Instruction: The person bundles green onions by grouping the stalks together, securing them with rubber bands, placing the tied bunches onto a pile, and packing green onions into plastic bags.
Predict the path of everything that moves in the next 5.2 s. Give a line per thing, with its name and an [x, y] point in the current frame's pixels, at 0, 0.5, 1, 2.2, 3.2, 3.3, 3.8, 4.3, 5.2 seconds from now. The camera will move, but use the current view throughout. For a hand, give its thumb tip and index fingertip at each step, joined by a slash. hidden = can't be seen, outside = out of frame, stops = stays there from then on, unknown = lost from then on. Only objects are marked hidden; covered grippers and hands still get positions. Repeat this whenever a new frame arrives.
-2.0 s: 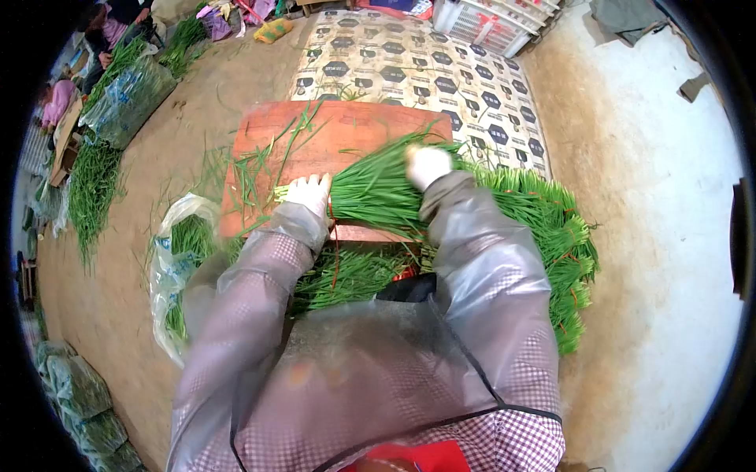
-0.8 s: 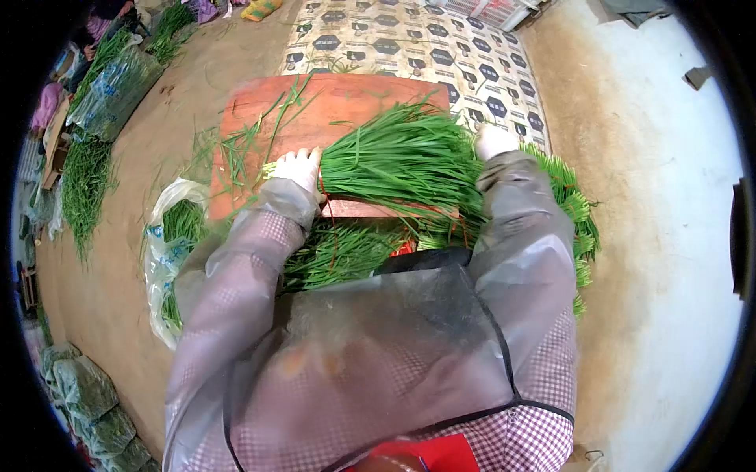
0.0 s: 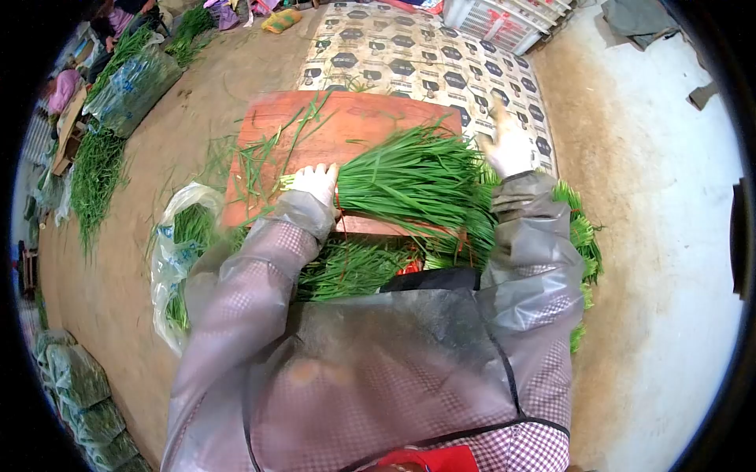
tied bunch of green onions: [387, 183] [375, 180] [293, 195] [208, 337] [237, 319] [237, 318] [238, 332] [243, 342] [251, 334]
left hand: [336, 212]/[333, 165] [316, 217]/[311, 159] [250, 249]/[234, 190] [208, 317]/[185, 259] [247, 334]/[226, 274] [243, 331]/[222, 273] [260, 328]/[241, 265] [227, 321]/[239, 261] [249, 333]/[261, 284]
right hand: [478, 131]/[494, 104] [364, 203]/[350, 162] [300, 229]/[302, 166] [179, 337]/[164, 325] [194, 355]/[207, 354] [218, 327]/[214, 329] [215, 325]/[195, 322] [207, 326]/[201, 318] [201, 296]/[181, 276]

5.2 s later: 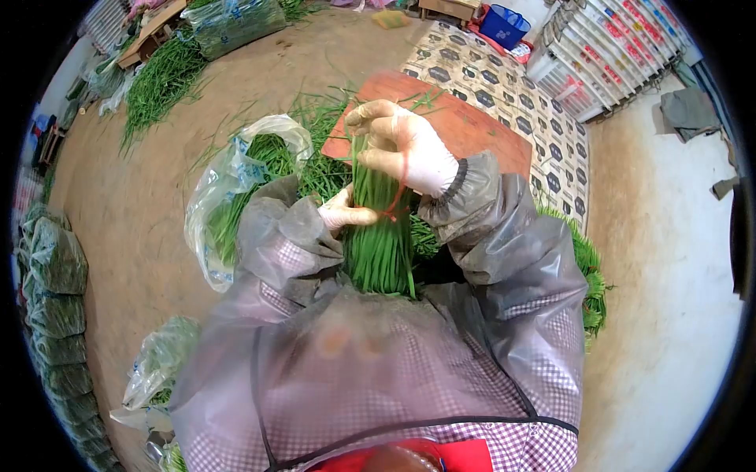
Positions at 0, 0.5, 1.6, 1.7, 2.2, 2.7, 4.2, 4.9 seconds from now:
tied bunch of green onions: [379, 218] [362, 212] [423, 180] [431, 175] [407, 154] [378, 173] [539, 186] [603, 353]
left hand: [374, 219]/[390, 189] [329, 195]/[369, 172] [449, 221]/[476, 153] [429, 235]/[497, 195] [397, 205]/[402, 177] [374, 184]/[398, 189] [499, 139]/[524, 154] [408, 118]/[420, 124]
right hand: [367, 158]/[358, 133] [394, 183]/[401, 138] [464, 176]/[411, 197] [471, 169]/[420, 171] [418, 192]/[403, 167] [388, 115]/[399, 94] [501, 230]/[486, 183] [603, 365]/[598, 347]

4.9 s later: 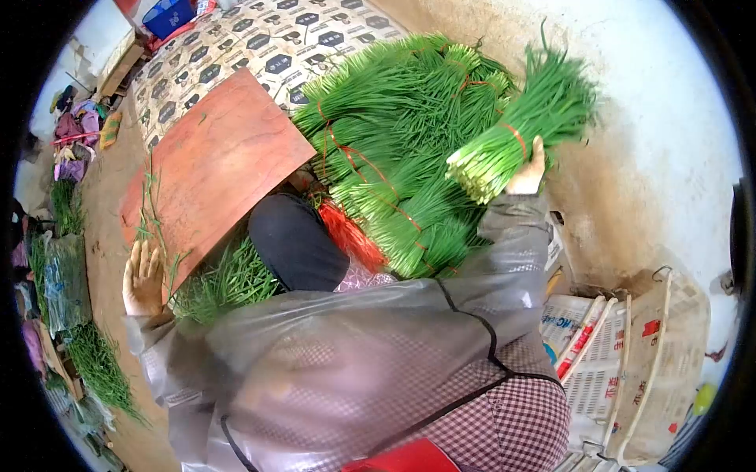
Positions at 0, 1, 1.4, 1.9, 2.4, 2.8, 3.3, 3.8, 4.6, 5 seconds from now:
tied bunch of green onions: [526, 124] [430, 133] [393, 146] [391, 145] [391, 145] [391, 145] [391, 145] hidden hidden hidden
red tie strip: hidden hidden hidden hidden hidden hidden [341, 227] [199, 123] [222, 151] [216, 154]
left hand: [126, 265]/[138, 243] [130, 284]/[139, 269] [136, 308]/[144, 291] [142, 323]/[149, 305] [145, 335]/[151, 319] [148, 341]/[154, 326] [146, 336]/[152, 320] [136, 386]/[134, 366] [155, 402]/[153, 388] [212, 369]/[213, 362]
right hand: [539, 138]/[513, 125] [431, 135]/[427, 140] [381, 154]/[383, 168] [332, 240]/[343, 240] [338, 241]/[347, 232] [335, 219]/[338, 226] [332, 223]/[332, 226] [174, 133]/[167, 131] [203, 169]/[211, 176] [177, 307]/[173, 307]

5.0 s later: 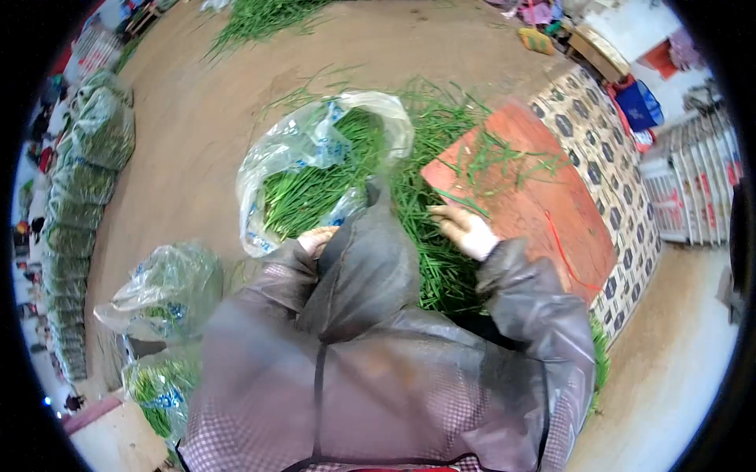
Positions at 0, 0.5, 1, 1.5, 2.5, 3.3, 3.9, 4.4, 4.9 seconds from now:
clear plastic bag of green onions: [319, 165] [309, 168] [295, 160] [286, 155] stops
loose bunch of green onions: hidden hidden hidden [291, 166] [308, 159] [332, 160] [347, 166] [334, 137] [376, 133]
left hand: [334, 232]/[342, 230] [285, 219]/[290, 213] [221, 153]/[210, 154] [266, 174]/[255, 163] [295, 190]/[278, 185] [327, 169]/[333, 166] [334, 173]/[336, 193] [342, 162]/[355, 150] [392, 199]/[404, 159]
right hand: [442, 227]/[435, 212] [408, 264]/[405, 237] [391, 233]/[391, 209] [291, 190]/[292, 192] [306, 175]/[305, 185] [366, 179]/[350, 182] [350, 177]/[338, 181] [342, 180]/[351, 140] [385, 216]/[389, 136]

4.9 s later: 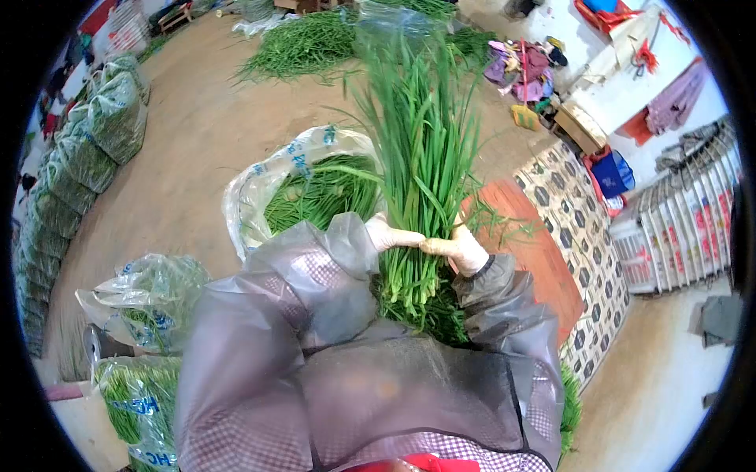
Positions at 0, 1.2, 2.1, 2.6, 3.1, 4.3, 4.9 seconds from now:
loose bunch of green onions: [419, 189] [455, 255] [557, 233] [577, 233] [574, 198] [331, 246] [328, 235]
left hand: [425, 237]/[432, 211] [362, 248]/[377, 251] [549, 274]/[560, 233] [581, 270]/[587, 245] [574, 219]/[575, 204] [306, 171]/[308, 164] [273, 179]/[275, 185]
right hand: [422, 248]/[426, 193] [448, 289]/[438, 262] [534, 267]/[558, 217] [546, 264]/[562, 227] [556, 221]/[567, 192] [411, 326]/[409, 303] [389, 285]/[405, 288]

